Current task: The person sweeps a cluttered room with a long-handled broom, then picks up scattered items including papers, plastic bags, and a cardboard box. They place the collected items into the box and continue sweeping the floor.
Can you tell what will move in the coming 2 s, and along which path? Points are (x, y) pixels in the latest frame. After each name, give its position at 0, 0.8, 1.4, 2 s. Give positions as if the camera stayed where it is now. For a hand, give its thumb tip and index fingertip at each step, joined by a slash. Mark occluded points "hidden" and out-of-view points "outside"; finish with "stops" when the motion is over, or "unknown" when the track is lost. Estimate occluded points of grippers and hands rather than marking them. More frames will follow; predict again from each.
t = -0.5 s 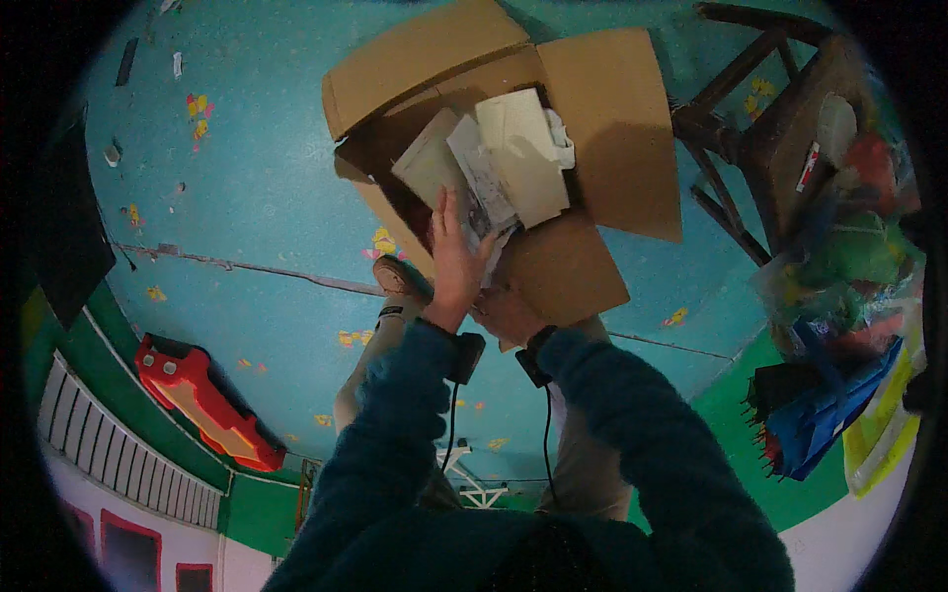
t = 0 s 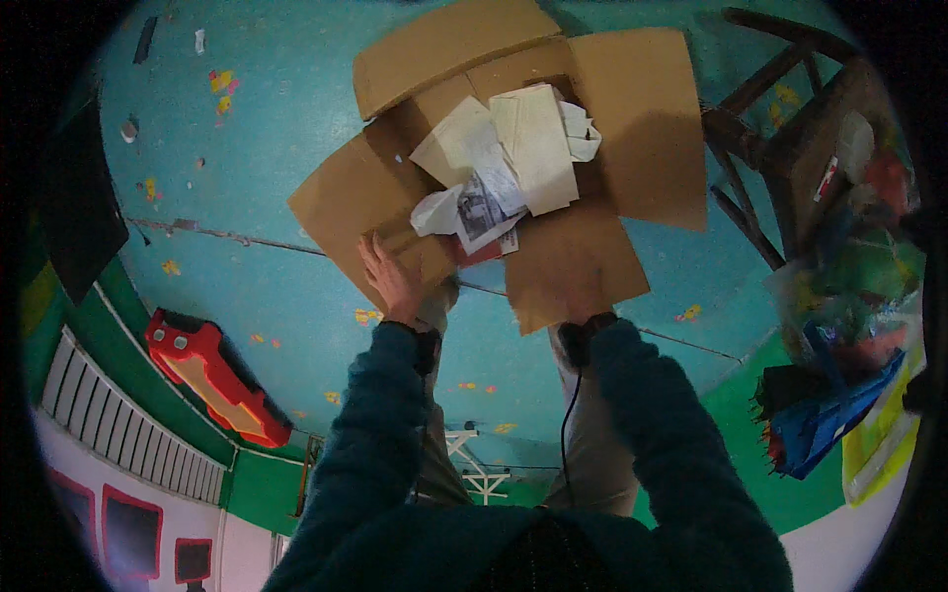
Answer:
folded blue umbrella: (822, 410) (822, 410) (822, 410) (817, 287)
left hand: (416, 255)/(374, 233) (406, 203)/(389, 192) (386, 239)/(385, 234) (409, 295)/(405, 280)
right hand: (547, 274)/(562, 243) (582, 229)/(581, 211) (652, 278)/(669, 246) (796, 284)/(827, 294)

